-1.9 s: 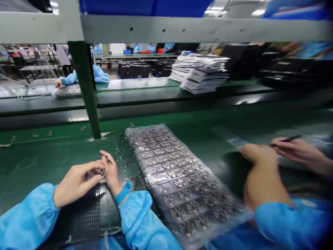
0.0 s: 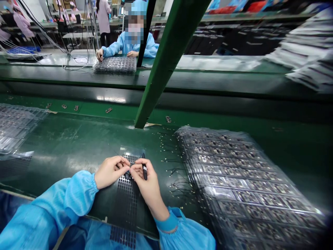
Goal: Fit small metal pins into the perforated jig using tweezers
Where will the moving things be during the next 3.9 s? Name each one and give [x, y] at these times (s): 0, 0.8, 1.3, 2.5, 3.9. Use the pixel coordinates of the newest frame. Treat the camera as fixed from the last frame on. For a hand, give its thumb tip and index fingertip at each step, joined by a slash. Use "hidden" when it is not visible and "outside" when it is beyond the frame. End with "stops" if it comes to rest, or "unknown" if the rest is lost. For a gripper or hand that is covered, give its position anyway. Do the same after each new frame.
black tweezers: [145, 169] [161, 177] [157, 171] [159, 174] [158, 174]
left hand: [128, 167]/[129, 167] [132, 167]/[130, 171] [136, 166]/[135, 171] stops
right hand: [130, 168]/[136, 164] [150, 171]/[147, 169] [147, 165]/[150, 169] [149, 168]/[153, 172] [148, 167]/[152, 172]

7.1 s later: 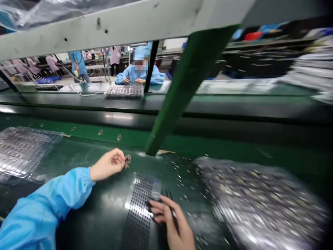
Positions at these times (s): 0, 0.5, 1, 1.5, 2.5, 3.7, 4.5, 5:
black tweezers: hidden [171, 217] [165, 214] [169, 216] [175, 204] [175, 205] [180, 226] [178, 224]
small metal part: [127, 161] [148, 209] [147, 212] [148, 214] [143, 216] [151, 209] [145, 220] [146, 221]
left hand: [123, 164]/[122, 159] [145, 208]/[149, 205] [149, 207]/[149, 206] [147, 206]/[147, 207] [143, 206]/[142, 208] [151, 202]/[149, 206] [149, 216]/[146, 215] [150, 214]/[147, 215]

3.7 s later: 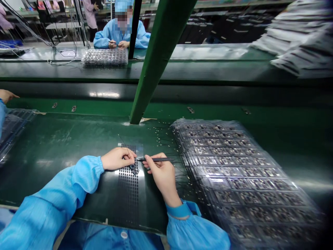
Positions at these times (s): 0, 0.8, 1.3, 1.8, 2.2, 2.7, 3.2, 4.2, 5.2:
black tweezers: [153, 160] [156, 174] [154, 173] [154, 173] [154, 173] [153, 173] [151, 173] [154, 171] [154, 169]
small metal part: [133, 167] [129, 178] [129, 177] [129, 177] [129, 177] [127, 176] [133, 175] [140, 175] [141, 174]
left hand: [134, 162]/[132, 165] [132, 172]/[130, 172] [132, 171]/[130, 172] [132, 172]/[130, 172] [133, 173]/[131, 173] [131, 173]/[130, 173] [134, 172]/[133, 172] [136, 174]/[139, 168] [137, 175]/[141, 167]
right hand: [145, 154]/[150, 160] [144, 170]/[148, 174] [142, 169]/[146, 173] [142, 168]/[146, 173] [142, 169]/[146, 173] [142, 168]/[145, 173] [139, 172]/[138, 169] [140, 172]/[144, 167] [140, 172]/[145, 165]

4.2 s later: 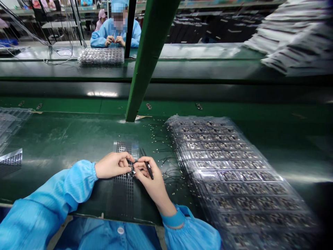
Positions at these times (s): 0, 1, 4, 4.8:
black tweezers: [148, 166] [148, 164] hidden [137, 165]
small metal part: [132, 168] [133, 167] hidden [54, 104]
left hand: [131, 170]/[134, 163] [132, 170]/[135, 162] [185, 171]/[188, 172] [120, 161]/[118, 160]

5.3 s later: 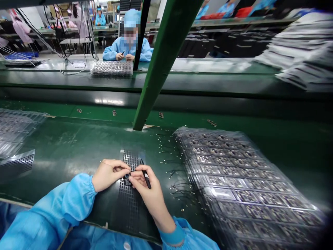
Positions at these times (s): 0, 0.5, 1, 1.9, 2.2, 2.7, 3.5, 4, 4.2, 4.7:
black tweezers: [146, 176] [144, 175] [145, 176] [161, 171] [158, 169] [158, 169] [159, 168] [161, 181] stops
small metal part: [128, 178] [129, 179] [128, 181] [135, 175] [135, 175] [135, 175] [134, 176] [134, 180] stops
left hand: [128, 170]/[130, 171] [128, 172]/[129, 174] [129, 173]/[129, 176] [136, 170]/[134, 174] [138, 171]/[136, 174] stops
right hand: [130, 176]/[136, 170] [131, 175]/[135, 171] [131, 175]/[135, 171] [150, 164]/[150, 166] [149, 163]/[152, 169] [147, 164]/[152, 169] [150, 163]/[155, 168] [151, 174]/[155, 179] stops

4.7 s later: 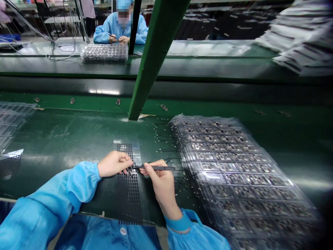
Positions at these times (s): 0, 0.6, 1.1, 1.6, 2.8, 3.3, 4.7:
black tweezers: [156, 168] [155, 168] [155, 168] [157, 169] [149, 166] [148, 168] [149, 159]
small metal part: [131, 170] [130, 170] [131, 170] [131, 168] [133, 170] [133, 170] [97, 106]
small metal part: [118, 102] [118, 102] [118, 102] [118, 102] [118, 102] [118, 102] [79, 97]
left hand: [133, 163]/[131, 166] [133, 163]/[131, 166] [134, 166]/[131, 167] [132, 161]/[129, 164] [132, 167]/[136, 166] [132, 169]/[136, 166] [78, 99]/[79, 99]
right hand: [144, 163]/[149, 167] [144, 163]/[149, 167] [143, 163]/[148, 167] [150, 161]/[144, 158] [135, 168]/[139, 164] [135, 169]/[138, 164] [141, 153]/[138, 149]

